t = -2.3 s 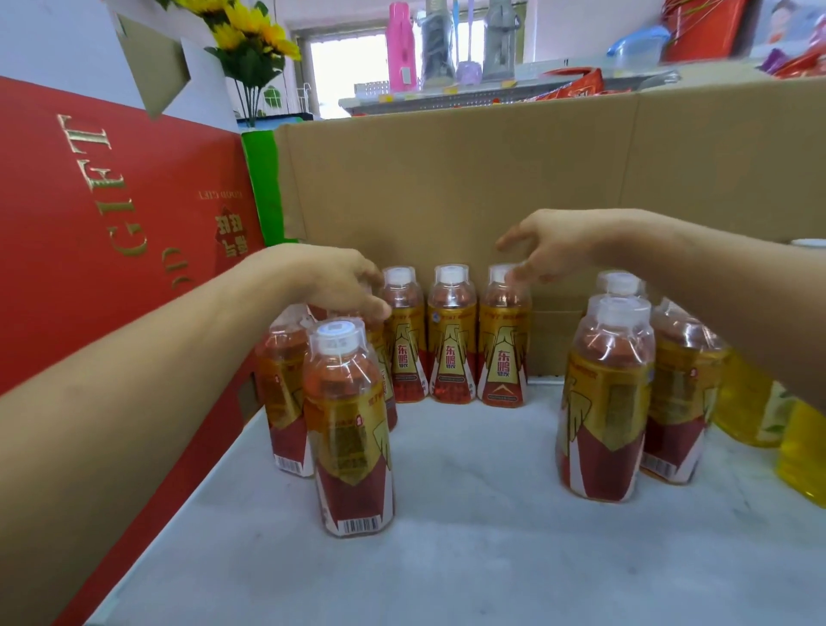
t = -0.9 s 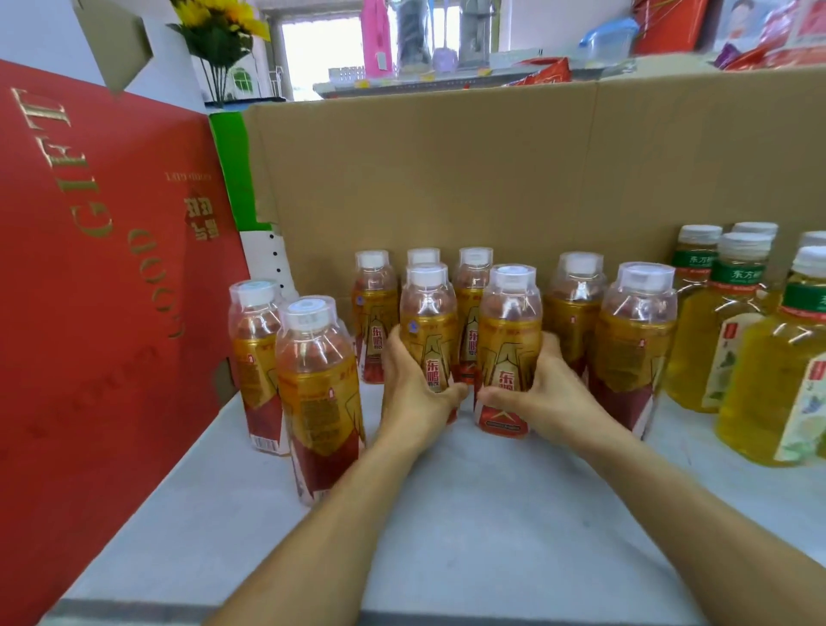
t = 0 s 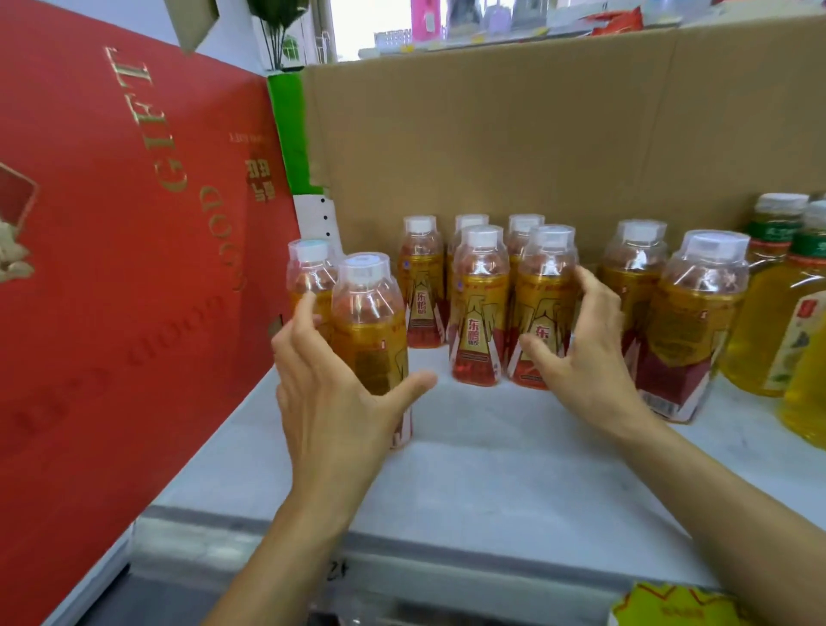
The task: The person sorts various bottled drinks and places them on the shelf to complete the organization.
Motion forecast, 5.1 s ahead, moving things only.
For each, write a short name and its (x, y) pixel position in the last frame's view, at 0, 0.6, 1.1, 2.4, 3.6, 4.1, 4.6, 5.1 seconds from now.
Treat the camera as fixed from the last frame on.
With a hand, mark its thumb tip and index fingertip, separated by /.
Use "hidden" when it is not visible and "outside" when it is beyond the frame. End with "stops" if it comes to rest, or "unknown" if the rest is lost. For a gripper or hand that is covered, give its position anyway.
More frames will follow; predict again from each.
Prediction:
gold and red energy drink bottle: (543, 307) (543, 309) (542, 305) (527, 271) stops
gold and red energy drink bottle: (372, 348) (412, 318) (412, 303) (418, 268) stops
gold and red energy drink bottle: (312, 297) (312, 297) (312, 297) (377, 346) (394, 338) (395, 339) (398, 336) (417, 322)
gold and red energy drink bottle: (690, 328) (690, 328) (690, 328) (522, 351) (472, 342) (472, 342) (472, 342) (478, 326)
gold and red energy drink bottle: (631, 287) (631, 287) (631, 287) (631, 287) (625, 309) (621, 361) (571, 353) (546, 324)
left hand: (436, 375)/(314, 291) (439, 358)/(388, 268) (433, 340)/(380, 272) (423, 406)/(387, 331) (429, 396)/(392, 330) (453, 395)/(375, 299) (454, 387)/(355, 291) (468, 364)/(416, 293)
right hand: (523, 338)/(573, 268) (524, 347)/(566, 284) (527, 339)/(562, 286) (477, 399)/(524, 336) (586, 324)/(632, 290) (563, 401)/(614, 331) (520, 398)/(593, 303) (494, 373)/(537, 298)

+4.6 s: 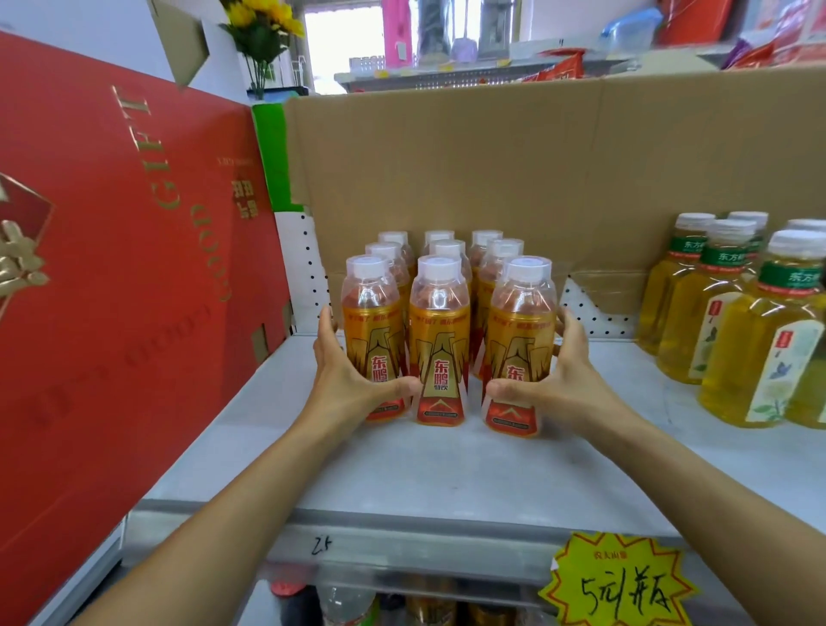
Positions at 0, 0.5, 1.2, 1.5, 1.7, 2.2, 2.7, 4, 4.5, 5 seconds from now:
gold and red energy drink bottle: (374, 337) (391, 327) (385, 328) (382, 328) (383, 328) (376, 327) (369, 342) (369, 342) hidden hidden
gold and red energy drink bottle: (520, 346) (505, 327) (503, 330) (498, 330) (503, 329) (495, 331) (475, 334) stops
yellow tea bottle with green neck: (767, 333) (767, 333) (767, 333) (767, 333) (767, 333) (767, 333) (767, 333) (773, 314) stops
yellow tea bottle with green neck: (813, 374) (813, 374) (813, 374) (813, 374) (813, 374) (813, 374) (813, 374) (788, 322) (741, 325) (741, 325)
left hand: (425, 380)/(335, 298) (437, 361)/(391, 300) (429, 370)/(383, 311) (428, 368)/(386, 317) (426, 366)/(385, 317) (410, 366)/(358, 306) outside/(729, 297) outside/(815, 250) outside outside
right hand: (481, 387)/(544, 306) (460, 369)/(497, 303) (466, 384)/(493, 318) (460, 384)/(493, 313) (469, 380)/(505, 315) (471, 378)/(500, 320) outside outside outside outside

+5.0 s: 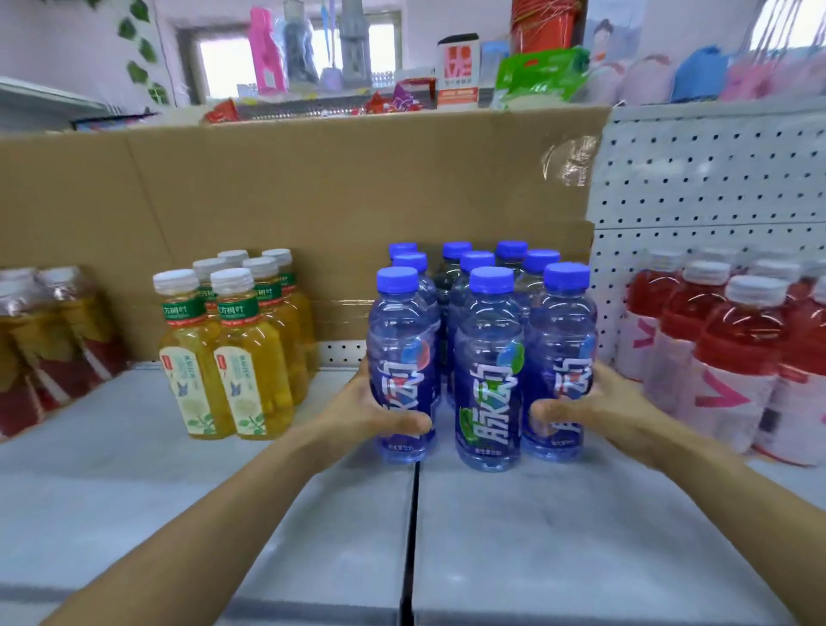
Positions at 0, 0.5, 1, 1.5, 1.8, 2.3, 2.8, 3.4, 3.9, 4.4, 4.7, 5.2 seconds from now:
blue Mizone bottle with lime label: (489, 369) (468, 369) (470, 363) stops
blue Mizone drink bottle: (560, 363) (540, 363) (541, 364) (536, 362) (537, 360) (526, 365) stops
red vitamin water bottle: (733, 365) (733, 365) (733, 365) (733, 365) (733, 365) (733, 365) (733, 365) (745, 366) (725, 357) (745, 359) (728, 359) (715, 358)
red vitamin water bottle: (803, 374) (803, 374) (803, 374) (803, 374) (803, 374) (803, 374) (803, 374) (812, 370) (785, 358) stops
left hand: (433, 431)/(414, 366) (439, 438)/(403, 361) (452, 383)/(366, 286) (465, 412)/(482, 302) (425, 417)/(371, 304) (452, 398)/(384, 294) outside/(685, 330) outside/(695, 326) (805, 419)/(686, 325) (740, 410)/(754, 288) (742, 409)/(720, 294) outside
right hand: (533, 420)/(530, 376) (510, 434)/(536, 353) (506, 423)/(545, 352) (519, 415)/(544, 361) (520, 417)/(540, 354) (535, 413)/(556, 341) outside outside (823, 408)/outside outside outside outside

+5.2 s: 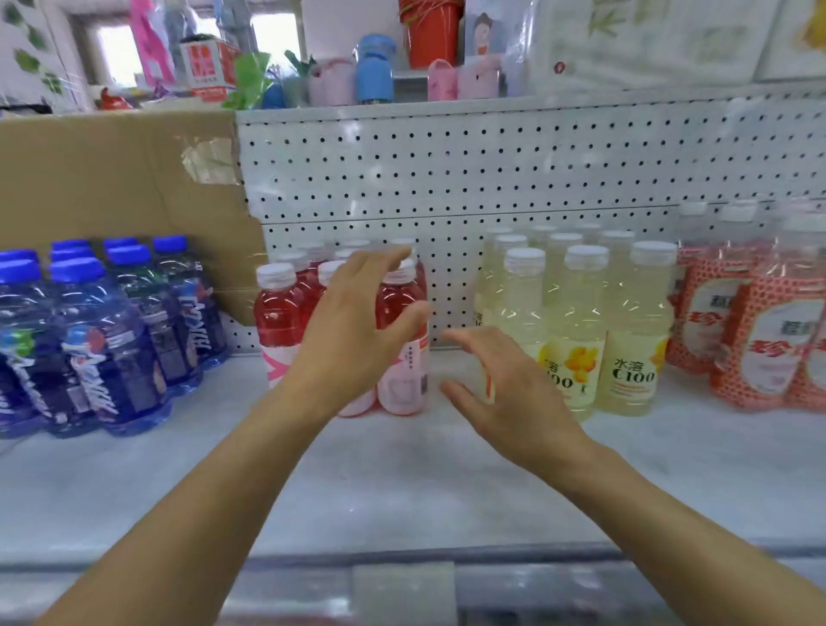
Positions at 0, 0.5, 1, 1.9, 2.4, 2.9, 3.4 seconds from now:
pale yellow C100 bottle: (639, 329) (644, 329) (628, 325) (619, 324) stops
pink lychee soda bottle: (774, 316) (774, 316) (774, 316) (774, 316) (756, 316) (733, 311) (734, 309)
pink lychee soda bottle: (816, 355) (816, 355) (816, 355) (816, 355) (822, 316) (782, 309) (784, 308)
left hand: (423, 303)/(404, 239) (577, 392)/(509, 318) (564, 380)/(519, 310) (721, 378)/(660, 274) outside/(723, 308) (817, 372)/(717, 315) (806, 371)/(716, 315)
right hand: (439, 381)/(441, 326) (620, 388)/(627, 308) (600, 372)/(625, 307) (733, 357)/(741, 311) outside outside outside

